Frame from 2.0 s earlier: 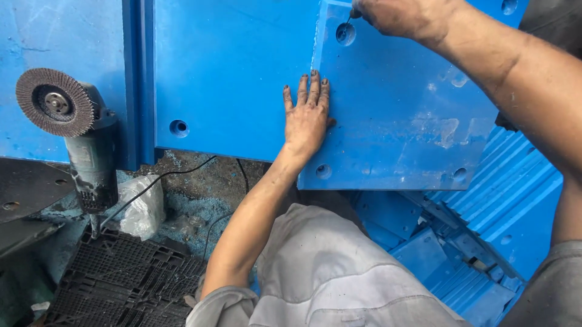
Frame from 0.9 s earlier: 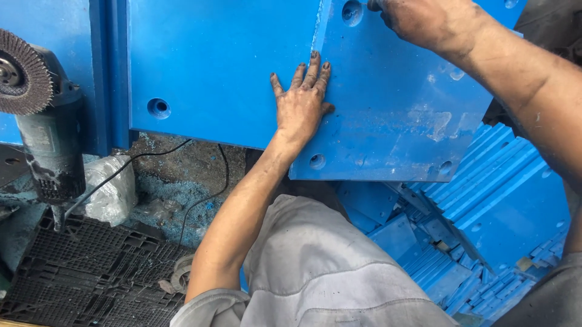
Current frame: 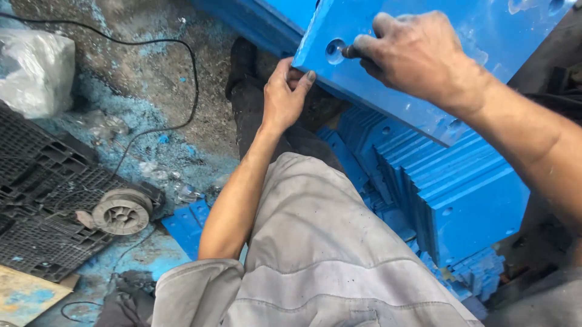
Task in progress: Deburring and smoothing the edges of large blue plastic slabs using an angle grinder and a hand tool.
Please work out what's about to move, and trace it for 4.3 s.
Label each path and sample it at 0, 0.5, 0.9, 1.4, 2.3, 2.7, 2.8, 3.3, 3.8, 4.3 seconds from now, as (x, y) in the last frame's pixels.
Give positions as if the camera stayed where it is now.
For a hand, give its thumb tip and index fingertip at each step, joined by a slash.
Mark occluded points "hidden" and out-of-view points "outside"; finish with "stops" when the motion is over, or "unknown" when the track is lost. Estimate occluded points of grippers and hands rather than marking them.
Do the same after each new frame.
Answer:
large blue plastic slab with corner holes: (446, 23) (440, 37) (445, 27) (441, 34) (464, 51) (457, 58) (463, 61) (461, 92) (454, 58) (454, 58)
small hand deburring tool: (353, 53) (334, 41) (330, 50) (341, 41) (377, 94) (388, 88) (396, 88) (442, 176) (430, 171) (375, 63)
left hand: (311, 75)/(298, 62) (315, 62)/(301, 46) (315, 64)/(304, 53) (312, 73)/(302, 65) (355, 95)/(347, 87) (360, 114)/(350, 107) (359, 115)/(350, 109) (356, 108)/(349, 95) (406, 213)/(400, 207) outside
right hand: (361, 64)/(359, 48) (337, 44)/(329, 41) (335, 42)/(340, 43) (341, 46)/(344, 44) (380, 107)/(374, 97) (388, 99)/(383, 95) (398, 100)/(394, 94) (450, 187)/(444, 177) (441, 185)/(435, 178) (386, 79)/(393, 67)

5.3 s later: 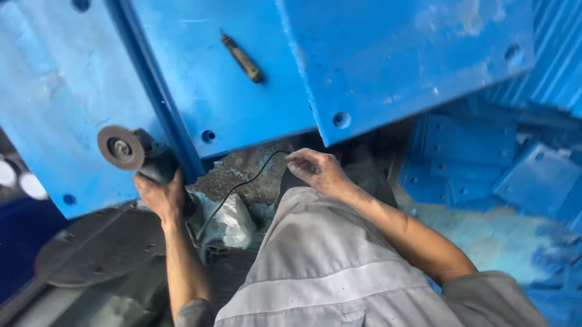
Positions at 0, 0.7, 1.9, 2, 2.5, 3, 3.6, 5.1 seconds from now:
large blue plastic slab with corner holes: (400, 45) (400, 45) (403, 10) (408, 11) outside outside outside outside
angle grinder with flap disc: (153, 163) (419, 168) (326, 150) (328, 147) (341, 142) (359, 132) (397, 105) (429, 87)
left hand: (187, 168)/(148, 169) (386, 206)/(394, 168) (405, 14)/outside (404, 17)/outside (415, 16)/outside (409, 27)/outside (412, 23)/outside (370, 38)/outside
right hand: (295, 162)/(292, 155) (414, 173)/(396, 157) (344, 154)/(348, 139) (345, 151)/(350, 136) (370, 142)/(371, 120) (386, 137)/(391, 112) (410, 121)/(412, 102) (440, 97)/(430, 85)

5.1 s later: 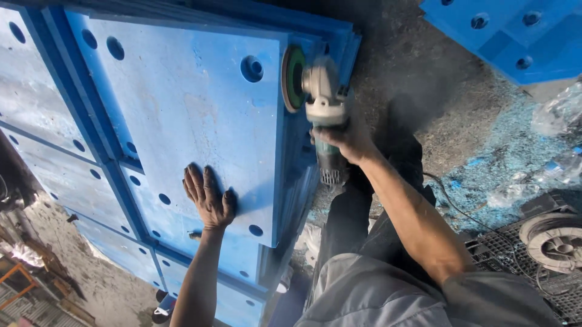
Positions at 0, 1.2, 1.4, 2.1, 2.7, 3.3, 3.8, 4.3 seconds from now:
large blue plastic slab with corner holes: (195, 123) (214, 123) (203, 129) (193, 145) (192, 144) (188, 143) (187, 150) (230, 154)
angle grinder with flap disc: (326, 111) (435, 140) (404, 150) (338, 151) (323, 135) (307, 123) (328, 151) (378, 90)
left hand: (228, 191)/(205, 166) (294, 132)/(278, 122) (197, 95)/(182, 86) (192, 85)/(178, 76) (193, 82)/(184, 72) (196, 84)/(189, 69) (194, 101)/(190, 84) (264, 209)/(272, 220)
right hand: (319, 144)/(317, 121) (433, 160)/(418, 145) (412, 170)/(398, 155) (339, 173)/(333, 159) (321, 159)/(317, 143) (305, 141)/(299, 123) (333, 167)/(325, 150) (378, 122)/(371, 104)

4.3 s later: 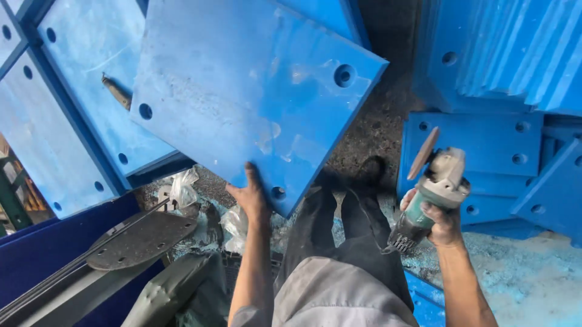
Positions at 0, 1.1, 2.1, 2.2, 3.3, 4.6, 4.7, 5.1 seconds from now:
large blue plastic slab with corner holes: (255, 91) hidden (260, 60) (258, 58) (267, 37) (272, 7) (271, 4) outside
angle grinder with flap disc: (436, 193) (432, 234) (393, 206) (392, 203) (389, 120) (393, 45) (385, 77) outside
right hand: (420, 213)/(414, 191) (417, 248)/(416, 220) (390, 225)/(385, 201) (389, 224)/(384, 199) (381, 152)/(368, 134) (382, 72)/(376, 66) (384, 92)/(378, 78) (392, 15)/(380, 15)

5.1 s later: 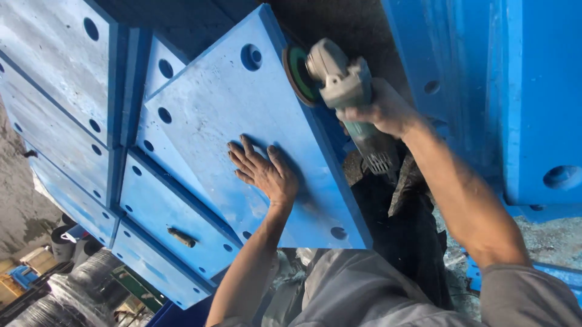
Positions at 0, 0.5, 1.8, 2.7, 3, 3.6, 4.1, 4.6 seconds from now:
large blue plastic slab with corner holes: (255, 141) (252, 147) (238, 113) (258, 120) (255, 131) (264, 112) (277, 99) (273, 102)
angle grinder with flap disc: (347, 93) (338, 82) (386, 196) (485, 233) (513, 223) (535, 230) (562, 234) (547, 256)
left hand: (271, 150)/(241, 140) (273, 157)/(242, 146) (245, 92)/(223, 81) (345, 127)/(327, 109) (350, 153)/(334, 138) (371, 127)/(384, 105) (366, 193)/(377, 183) (279, 212)/(301, 203)
right hand: (351, 130)/(342, 118) (337, 108)/(335, 94) (388, 215)/(376, 199) (481, 253)/(466, 228) (512, 241)/(490, 222) (540, 247)/(508, 222) (571, 253)/(533, 225) (550, 278)/(520, 245)

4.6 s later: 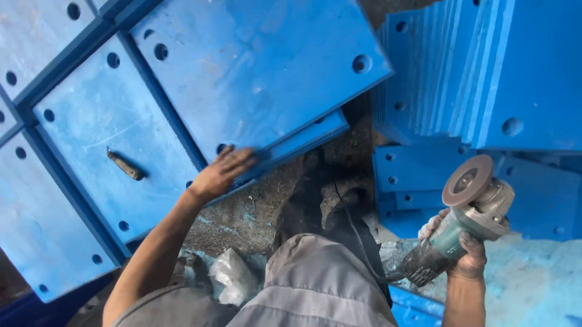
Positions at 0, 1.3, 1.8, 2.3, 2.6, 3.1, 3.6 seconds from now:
large blue plastic slab with corner holes: (259, 59) hidden hidden (252, 71) (264, 69) (277, 56) (275, 58)
angle grinder with flap disc: (466, 223) (417, 199) (397, 167) (393, 148) (388, 142) (386, 121) (382, 57)
right hand: (468, 239)/(446, 219) (414, 213)/(403, 199) (406, 182)/(386, 175) (397, 163)/(378, 154) (392, 156)/(374, 149) (389, 130)/(370, 126) (386, 69)/(371, 65)

